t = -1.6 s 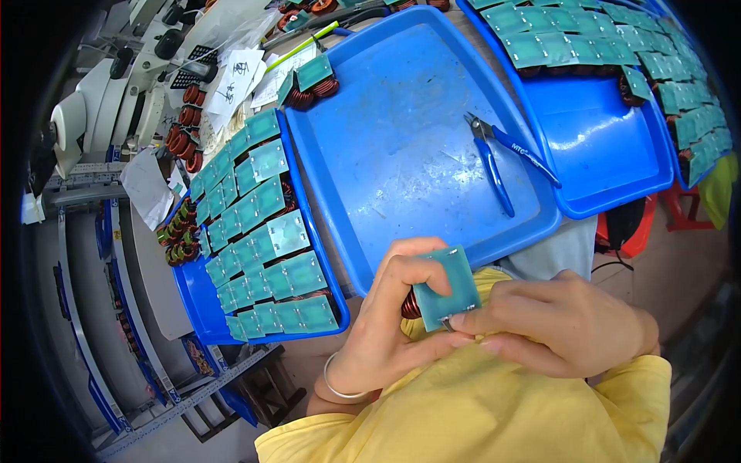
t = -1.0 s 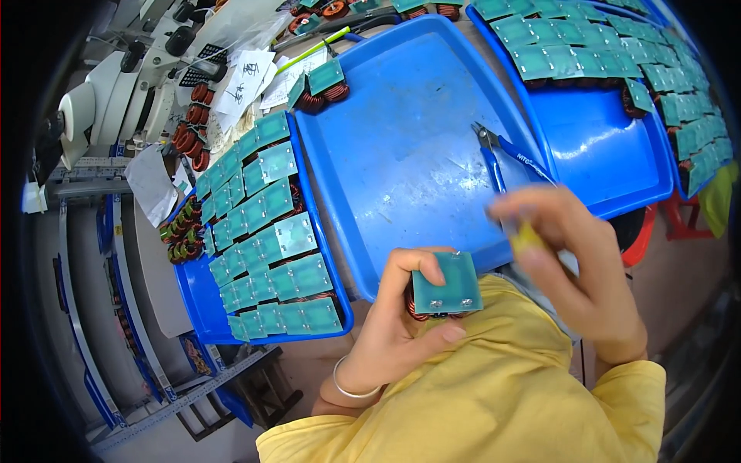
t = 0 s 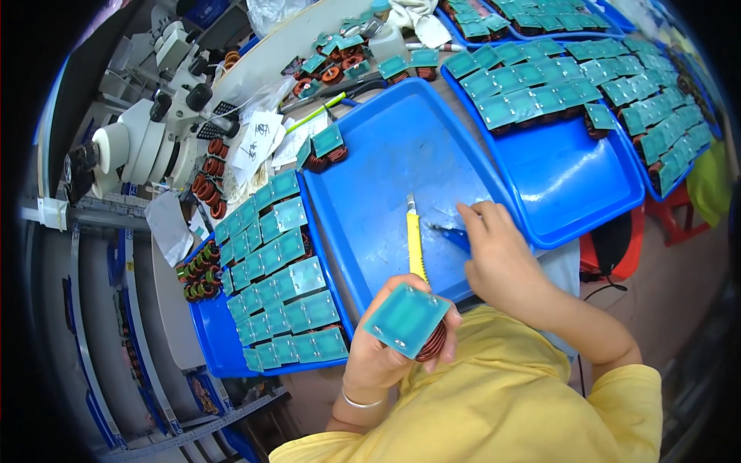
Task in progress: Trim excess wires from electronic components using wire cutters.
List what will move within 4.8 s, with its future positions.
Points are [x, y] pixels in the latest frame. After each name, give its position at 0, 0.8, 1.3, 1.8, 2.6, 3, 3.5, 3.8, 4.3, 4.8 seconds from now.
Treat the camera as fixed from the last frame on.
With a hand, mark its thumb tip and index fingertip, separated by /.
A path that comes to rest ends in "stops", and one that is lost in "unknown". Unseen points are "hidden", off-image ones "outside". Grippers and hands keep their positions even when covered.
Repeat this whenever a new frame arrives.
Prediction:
blue-handled wire cutters: [455, 236] [522, 335] [541, 339] [538, 321] [535, 336] [534, 331] [549, 307] [550, 313] [550, 315] [536, 299]
copper coil with green board: [410, 323] [470, 315] [501, 323] [503, 305] [513, 315] [508, 312] [512, 334] [513, 341] [514, 342] [508, 319]
left hand: [385, 358]/[427, 283] [494, 364]/[459, 276] [518, 361]/[486, 283] [515, 339]/[485, 268] [521, 356]/[502, 279] [514, 348]/[498, 277] [514, 372]/[498, 296] [514, 378]/[504, 306] [515, 385]/[505, 307] [511, 356]/[495, 285]
right hand: [477, 253]/[465, 208] [515, 364]/[536, 309] [533, 370]/[556, 311] [528, 350]/[546, 304] [527, 367]/[549, 313] [525, 363]/[541, 315] [537, 334]/[561, 285] [540, 339]/[566, 292] [541, 334]/[568, 295] [525, 325]/[549, 286]

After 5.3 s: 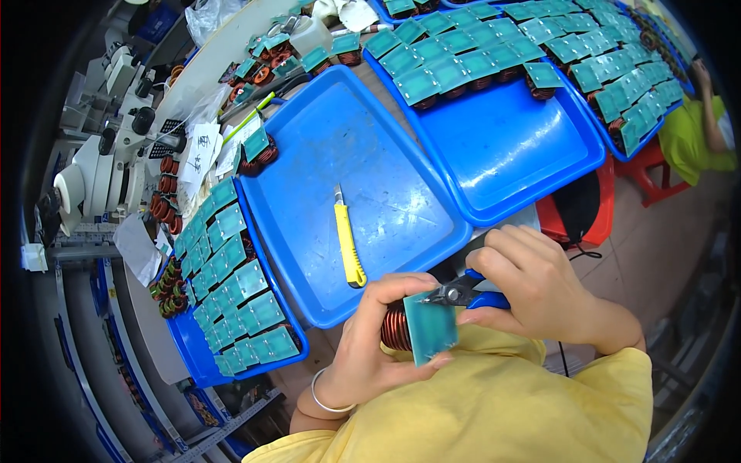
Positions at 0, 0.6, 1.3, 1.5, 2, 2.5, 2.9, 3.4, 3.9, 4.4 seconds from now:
blue-handled wire cutters: [467, 293] [466, 294] [389, 223] [408, 227] [408, 227] [408, 227] [399, 228] [460, 192] [416, 221] [453, 266]
copper coil with green board: [425, 325] [426, 327] [382, 295] [383, 286] [514, 105] [512, 96] stops
copper coil with green board: [243, 162] [243, 162] [243, 162] [243, 162] [243, 162] [234, 190] [224, 227] [322, 279] [356, 311] [351, 295]
left hand: [455, 365]/[420, 283] [451, 357]/[427, 286] [316, 292]/[414, 266] [319, 284]/[408, 267] [291, 290]/[300, 259] [274, 155]/[248, 135] [238, 234]/[224, 193] [299, 320]/[350, 238] [324, 330]/[382, 249] [359, 332]/[361, 245]
right hand: [458, 325]/[481, 267] [460, 328]/[484, 271] [394, 241]/[390, 206] [391, 272]/[367, 207] [524, 125]/[503, 83] [499, 148]/[488, 103] [425, 242]/[403, 202] [456, 237]/[443, 192] [402, 330]/[400, 223] [398, 320]/[413, 237]

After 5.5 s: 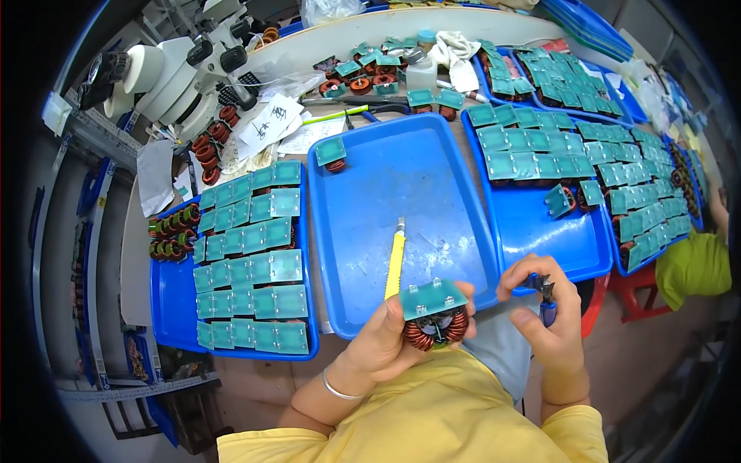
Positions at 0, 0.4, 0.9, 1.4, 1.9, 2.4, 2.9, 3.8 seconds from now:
blue-handled wire cutters: [544, 295] [534, 312] [519, 322] [490, 344] [496, 355] [550, 314] [521, 331] [494, 351]
copper coil with green board: [434, 310] [439, 315] [427, 308] [425, 326] [434, 342] [451, 310] [445, 302] [453, 332]
left hand: [381, 298]/[467, 287] [389, 318]/[466, 279] [373, 288]/[447, 268] [464, 370]/[431, 284] [467, 366]/[452, 302] [458, 324]/[467, 283] [451, 317]/[452, 272] [473, 370]/[465, 295]
right hand: [509, 317]/[514, 282] [502, 328]/[508, 297] [494, 346]/[507, 305] [473, 374]/[510, 322] [485, 372]/[520, 337] [515, 347]/[543, 306] [500, 352]/[522, 320] [483, 370]/[518, 337]

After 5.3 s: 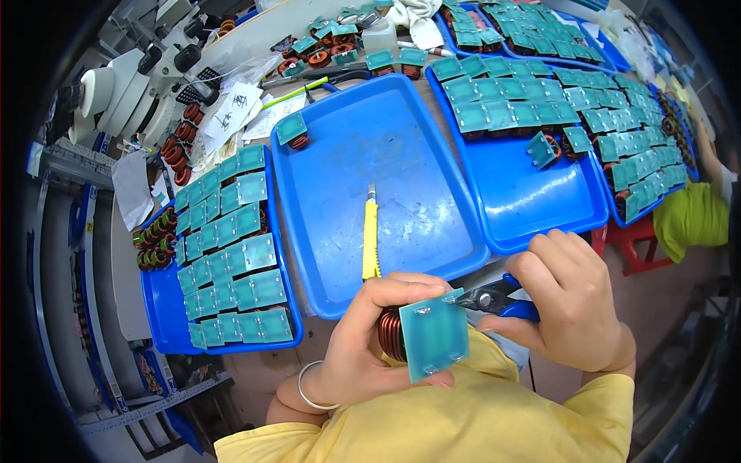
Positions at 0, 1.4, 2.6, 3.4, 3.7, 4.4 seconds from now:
blue-handled wire cutters: [498, 301] [498, 292] [489, 329] [525, 161] [543, 139] [574, 132]
copper coil with green board: [544, 149] [544, 149] [544, 149] hidden hidden [563, 143]
copper coil with green board: [430, 336] [432, 318] [391, 282] [544, 161] [539, 146] [539, 146]
left hand: [455, 397]/[429, 291] [434, 367]/[441, 277] [338, 292]/[422, 259] [371, 266]/[373, 225] [388, 243]/[393, 217] [303, 132]/[292, 98]
right hand: [483, 321]/[521, 279] [474, 329]/[508, 269] [489, 356]/[505, 317] [536, 183]/[538, 153] [539, 163]/[547, 134] [574, 140]/[580, 126]

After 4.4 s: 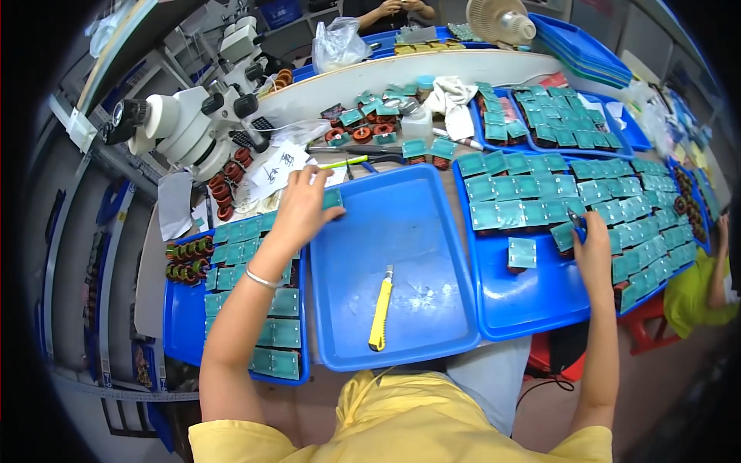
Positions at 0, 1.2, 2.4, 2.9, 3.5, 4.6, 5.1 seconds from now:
yellow utility knife: [381, 310] [381, 310] [381, 310] [381, 310] [381, 310] [420, 359] [425, 401]
blue-handled wire cutters: [578, 225] [554, 230] [558, 243] [575, 240] [528, 250] [448, 354] [455, 404]
copper coil with green board: [522, 253] [522, 253] [522, 253] [522, 253] [521, 254] [536, 242] [536, 242]
copper coil with green board: [331, 201] [442, 312] [473, 350] [466, 350] [382, 340] [341, 343] [391, 377]
left hand: [336, 207]/[330, 175] [462, 339]/[454, 295] [477, 385]/[471, 317] [461, 374]/[460, 327] [388, 363]/[380, 311] [361, 355]/[341, 315] [419, 405]/[400, 358]
right hand: [578, 232]/[583, 219] [553, 240]/[562, 227] [565, 263]/[556, 227] [578, 253]/[576, 233] [538, 264]/[530, 234] [420, 374]/[412, 332] [429, 414]/[416, 388]

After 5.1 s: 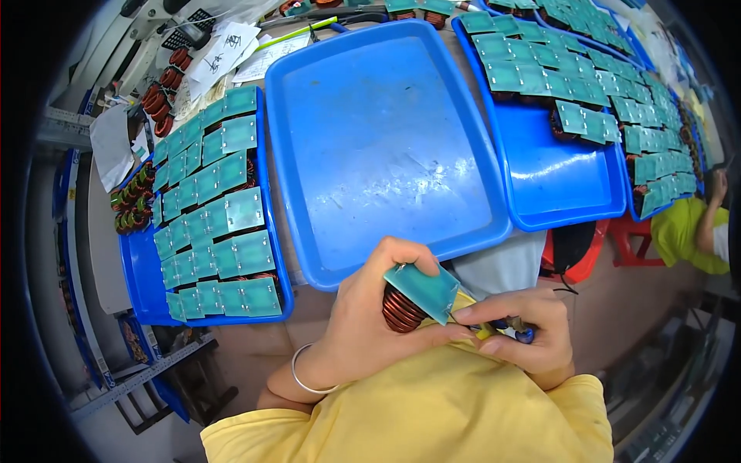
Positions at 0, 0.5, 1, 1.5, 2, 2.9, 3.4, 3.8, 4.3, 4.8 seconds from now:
yellow utility knife: [479, 330] [475, 315] [475, 311] [476, 309] [475, 308] [473, 306] [454, 186] [450, 187] [485, 214] [485, 214]
blue-handled wire cutters: [516, 329] [508, 318] [510, 314] [509, 316] [508, 313] [511, 311] [453, 176] [478, 179] [516, 183] [568, 8]
copper coil with green board: [418, 296] [411, 285] [415, 281] [416, 278] [413, 276] [416, 271] [418, 269] [410, 272] [469, 182] [543, 9]
left hand: [464, 333]/[429, 266] [456, 315]/[418, 263] [456, 312]/[423, 257] [459, 310]/[431, 259] [457, 306]/[422, 256] [458, 307]/[435, 257] [432, 307]/[436, 210] [433, 331]/[397, 179] [433, 295]/[382, 170] [426, 260]/[426, 221]
right hand: [479, 345]/[462, 311] [477, 331]/[459, 300] [476, 329]/[457, 293] [470, 325]/[454, 292] [471, 322]/[456, 285] [477, 325]/[452, 294] [459, 200]/[454, 161] [450, 202]/[453, 169] [483, 222]/[482, 150] [546, 13]/[564, 10]

